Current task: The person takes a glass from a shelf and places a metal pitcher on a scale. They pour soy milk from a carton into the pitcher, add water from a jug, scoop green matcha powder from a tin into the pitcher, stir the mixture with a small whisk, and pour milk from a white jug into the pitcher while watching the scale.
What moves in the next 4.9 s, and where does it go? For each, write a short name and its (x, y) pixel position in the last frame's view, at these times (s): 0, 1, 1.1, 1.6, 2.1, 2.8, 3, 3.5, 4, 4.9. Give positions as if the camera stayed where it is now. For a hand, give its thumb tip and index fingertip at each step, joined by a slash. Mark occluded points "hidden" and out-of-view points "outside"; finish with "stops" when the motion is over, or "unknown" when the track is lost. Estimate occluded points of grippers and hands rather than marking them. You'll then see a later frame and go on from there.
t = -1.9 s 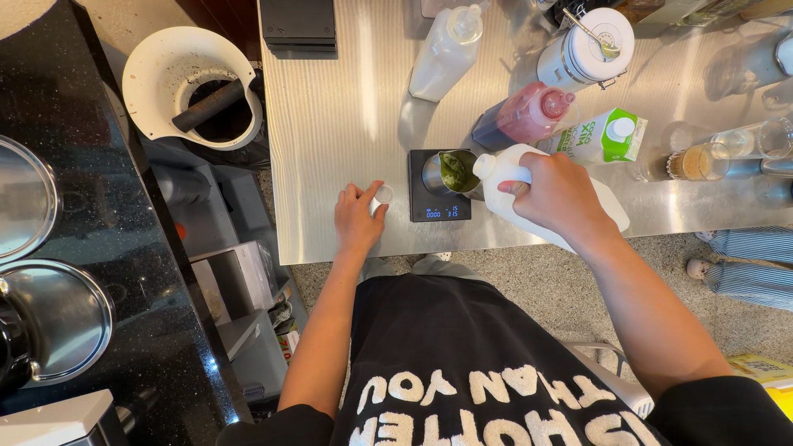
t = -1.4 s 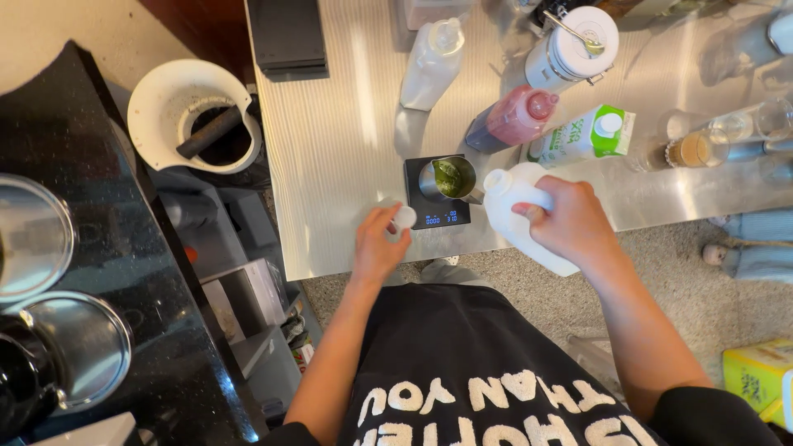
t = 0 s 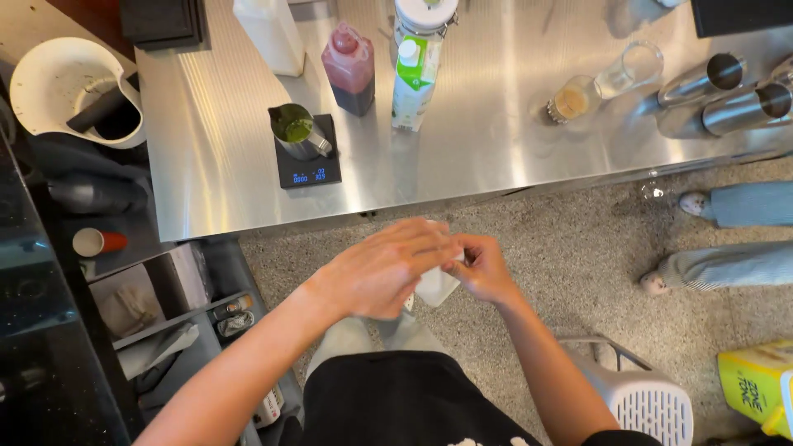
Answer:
white plastic milk jug: (435, 275) (453, 111) stops
stainless steel fridge door: hidden hidden hidden (307, 247) (256, 298) (243, 310) (243, 310) (243, 310) (259, 281) (279, 253)
blue and white carton: hidden hidden hidden hidden hidden (260, 177) (264, 173) (282, 232) (351, 269) (439, 278)
small white carton cap: hidden hidden hidden hidden hidden hidden (262, 161) (285, 224) (349, 265) (415, 281)
left hand: (414, 282)/(455, 251) (407, 235)/(402, 234) (390, 229)/(385, 234) (376, 275)/(368, 275) (338, 257)/(332, 255) (276, 177)/(245, 180) (276, 174)/(253, 179) (296, 241)/(271, 240) (305, 315)/(283, 307) (369, 296)/(364, 271)
right hand: (442, 264)/(439, 254) (472, 195)/(491, 168) (456, 236)/(461, 222) (393, 275)/(388, 261) (307, 350)/(282, 339) (333, 236)/(329, 240) (334, 223)/(332, 226) (317, 229)/(311, 205) (349, 293)/(349, 267) (414, 306)/(444, 262)

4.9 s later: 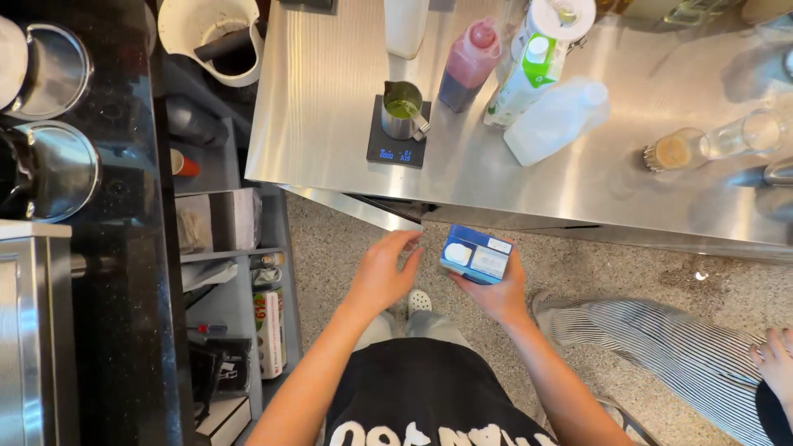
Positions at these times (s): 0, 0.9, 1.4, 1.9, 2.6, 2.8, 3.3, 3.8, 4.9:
blue and white carton: (476, 255) (428, 187) (438, 173) (448, 170) (456, 163) (454, 166) (456, 163) (450, 147) (455, 143)
small white carton cap: (456, 254) (404, 168) (411, 156) (396, 171) (377, 188) (388, 209) hidden hidden hidden
left hand: (420, 254)/(420, 234) (386, 164)/(392, 148) (368, 159)/(402, 139) (422, 149)/(398, 146) (384, 191)/(367, 191) (390, 216)/(380, 203) (387, 211)/(378, 201) (336, 137)/(337, 146) (330, 137)/(331, 142)
right hand: (450, 274)/(482, 243) (406, 194)/(444, 171) (412, 188)/(455, 160) (423, 187)/(461, 158) (429, 172)/(470, 159) (428, 179)/(467, 165) (431, 178)/(471, 161) (441, 169)/(478, 137) (458, 174)/(480, 132)

